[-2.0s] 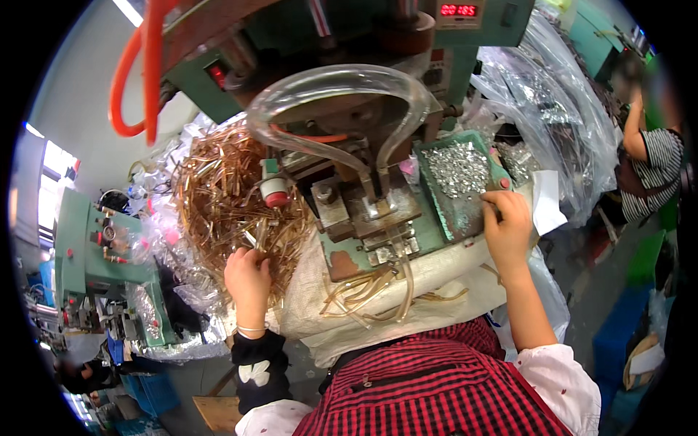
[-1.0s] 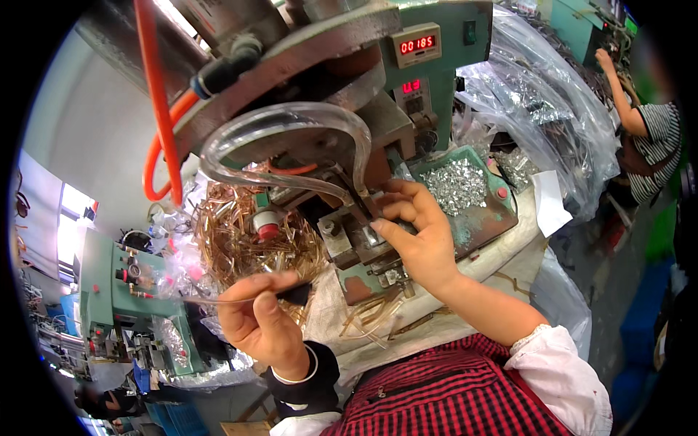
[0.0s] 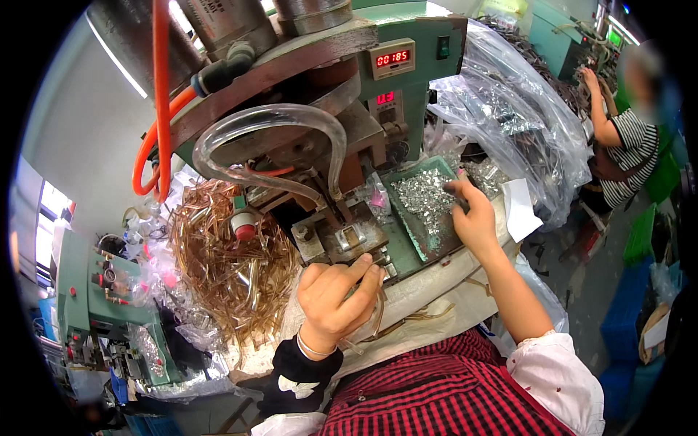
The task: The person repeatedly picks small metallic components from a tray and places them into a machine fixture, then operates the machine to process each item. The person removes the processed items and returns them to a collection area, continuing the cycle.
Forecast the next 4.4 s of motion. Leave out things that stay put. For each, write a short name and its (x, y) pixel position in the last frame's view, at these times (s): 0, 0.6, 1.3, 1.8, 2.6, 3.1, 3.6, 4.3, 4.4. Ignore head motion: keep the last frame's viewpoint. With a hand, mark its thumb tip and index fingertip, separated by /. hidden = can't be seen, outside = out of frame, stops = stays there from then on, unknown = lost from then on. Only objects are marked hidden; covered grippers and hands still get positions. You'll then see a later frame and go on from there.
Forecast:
translucent amber plastic strip: hidden hidden hidden (290, 279) (377, 287) (376, 286) (376, 286) hidden hidden
left hand: (375, 272)/(377, 271) (275, 306)/(270, 299) (264, 270)/(261, 259) (292, 296)/(281, 290) (385, 292)/(379, 281) (279, 279)/(277, 275) (260, 267)/(258, 263) (384, 273)/(382, 272) (384, 274)/(381, 272)
right hand: (460, 204)/(452, 189) (438, 204)/(441, 201) (384, 221)/(379, 206) (359, 237)/(361, 201) (437, 234)/(442, 230) (436, 204)/(436, 198) (374, 218)/(379, 191) (444, 195)/(450, 176) (445, 203)/(449, 187)

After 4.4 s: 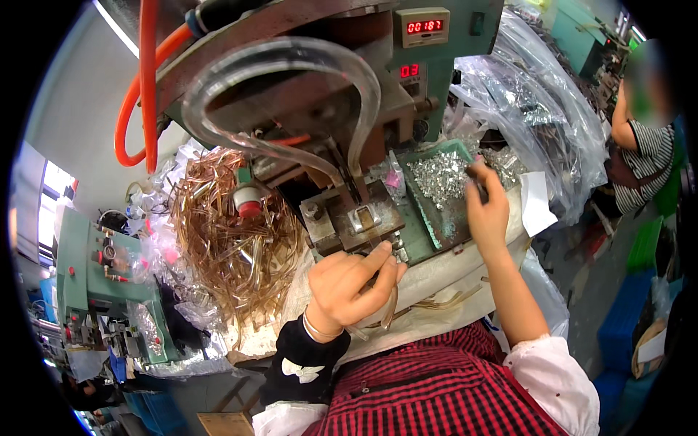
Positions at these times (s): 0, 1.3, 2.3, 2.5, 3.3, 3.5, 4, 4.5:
translucent amber plastic strip: hidden hidden hidden hidden hidden hidden (250, 253) (388, 281)
left hand: (394, 260)/(393, 259) (248, 275)/(242, 266) (389, 252)/(390, 254) (387, 268)/(387, 257) (247, 272)/(244, 269) (257, 278)/(263, 270) (268, 263)/(265, 253) (387, 261)/(390, 259)
right hand: (460, 188)/(465, 172) (401, 205)/(398, 191) (478, 199)/(481, 187) (474, 206)/(479, 199) (466, 207)/(464, 199) (406, 203)/(401, 188) (364, 220)/(369, 178) (473, 195)/(466, 184)

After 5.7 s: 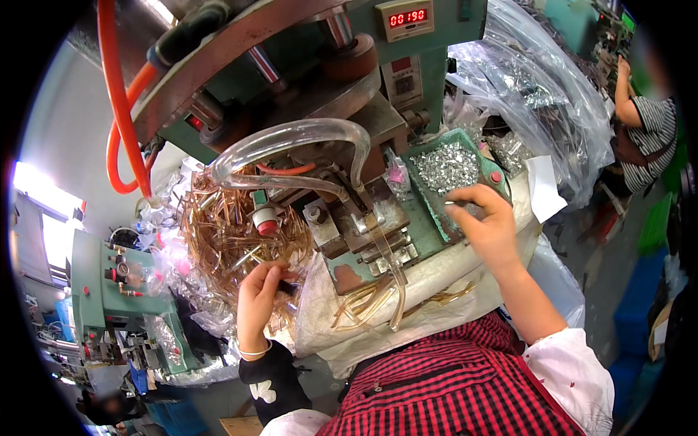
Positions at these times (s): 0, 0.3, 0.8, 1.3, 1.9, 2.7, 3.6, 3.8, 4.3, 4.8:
translucent amber plastic strip: (273, 268) (272, 262) (286, 255) (397, 280) (393, 270) (393, 270) hidden hidden hidden hidden
translucent amber plastic strip: hidden hidden hidden hidden hidden (268, 252) (397, 277) (390, 271) stops
small silver metal piece: (449, 203) (369, 199) hidden hidden hidden hidden hidden hidden hidden hidden
left hand: (279, 271)/(284, 265) (277, 260)/(281, 258) (286, 261)/(284, 255) (399, 260)/(399, 256) (260, 257)/(261, 248) (276, 260)/(274, 253) (397, 262)/(398, 260) (369, 288)/(367, 285) (280, 252)/(280, 239) (285, 255)/(280, 247)
right hand: (447, 210)/(449, 198) (377, 201)/(375, 188) (373, 229)/(372, 181) (463, 202)/(464, 195) (460, 182)/(458, 175) (372, 204)/(374, 169) (468, 204)/(469, 199) (465, 201)/(470, 199) (469, 197)/(470, 191) (376, 205)/(376, 178)

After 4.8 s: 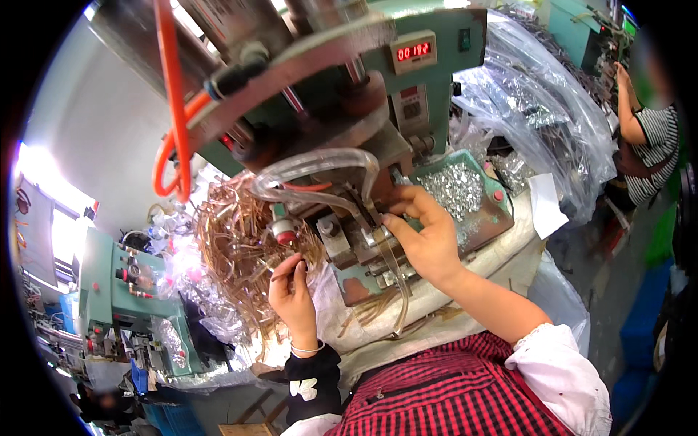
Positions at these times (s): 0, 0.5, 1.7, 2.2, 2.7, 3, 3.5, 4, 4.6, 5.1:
translucent amber plastic strip: (286, 265) (395, 286) (402, 282) (402, 282) hidden hidden hidden hidden hidden hidden
translucent amber plastic strip: hidden hidden hidden (265, 273) (286, 238) (407, 286) (412, 282) (409, 275) (409, 275) hidden
small silver metal piece: hidden hidden hidden hidden hidden hidden hidden (460, 171) (425, 199) (433, 201)
left hand: (300, 264)/(296, 255) (402, 284)/(400, 279) (267, 269)/(264, 269) (271, 273)/(279, 274) (294, 246)/(287, 242) (401, 266)/(405, 265) (391, 289)/(392, 282) (269, 270)/(270, 261) (257, 261)/(251, 263) (277, 264)/(269, 270)
right hand: (389, 220)/(390, 195) (403, 229)/(401, 186) (470, 220)/(474, 218) (439, 211)/(439, 201) (385, 232)/(388, 194) (461, 198)/(466, 187) (455, 190)/(456, 180) (460, 184)/(462, 180) (429, 205)/(422, 194) (435, 205)/(430, 198)

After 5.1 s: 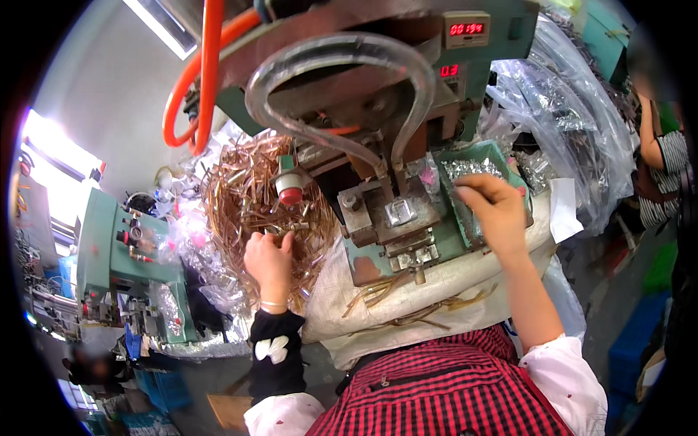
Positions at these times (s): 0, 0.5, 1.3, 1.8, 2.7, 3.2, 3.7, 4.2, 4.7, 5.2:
translucent amber plastic strip: (278, 232) (266, 235) (412, 269) (412, 261) (417, 266) hidden hidden hidden hidden hidden
translucent amber plastic strip: hidden hidden hidden hidden hidden (257, 241) (427, 271) (420, 264) stops
left hand: (284, 237)/(274, 243) (269, 236)/(265, 228) (421, 262)/(422, 259) (402, 273)/(409, 269) (281, 242)/(274, 237) (270, 246)/(269, 244) (422, 253)/(425, 253) (352, 299)/(355, 296) (284, 246)/(284, 240) (284, 240)/(291, 238)
right hand: (456, 191)/(452, 183) (398, 205)/(395, 172) (459, 186)/(461, 169) (455, 178)/(453, 170) (479, 202)/(475, 188) (402, 199)/(401, 166) (476, 193)/(480, 178) (483, 176)/(484, 168) (499, 189)/(499, 181) (410, 198)/(421, 167)

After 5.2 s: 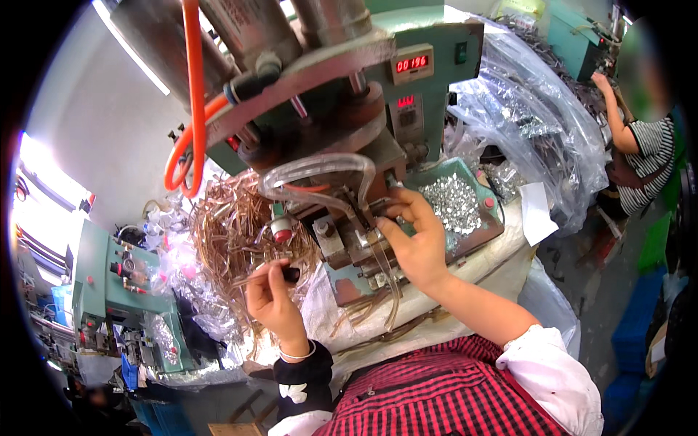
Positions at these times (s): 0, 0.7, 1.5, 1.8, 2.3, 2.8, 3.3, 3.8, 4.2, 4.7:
translucent amber plastic strip: (264, 274) (395, 280) hidden hidden hidden hidden hidden hidden hidden hidden
translucent amber plastic strip: hidden hidden hidden hidden (274, 272) (317, 285) (397, 286) (392, 280) stops
left hand: (269, 267)/(276, 265) (394, 274)/(392, 277) (284, 280)/(281, 275) (282, 275)/(279, 268) (291, 268)/(290, 266) (332, 267)/(327, 267) (399, 272)/(397, 272) (228, 301)/(223, 298) (265, 290)/(257, 284) (276, 265)/(280, 260)
right hand: (380, 221)/(388, 192) (456, 200)/(460, 193) (452, 176)/(451, 167) (487, 194)/(485, 186) (388, 220)/(395, 198) (412, 235)/(408, 205) (447, 199)/(456, 193) (460, 193)/(462, 188) (469, 207)/(469, 200) (381, 220)/(381, 204)

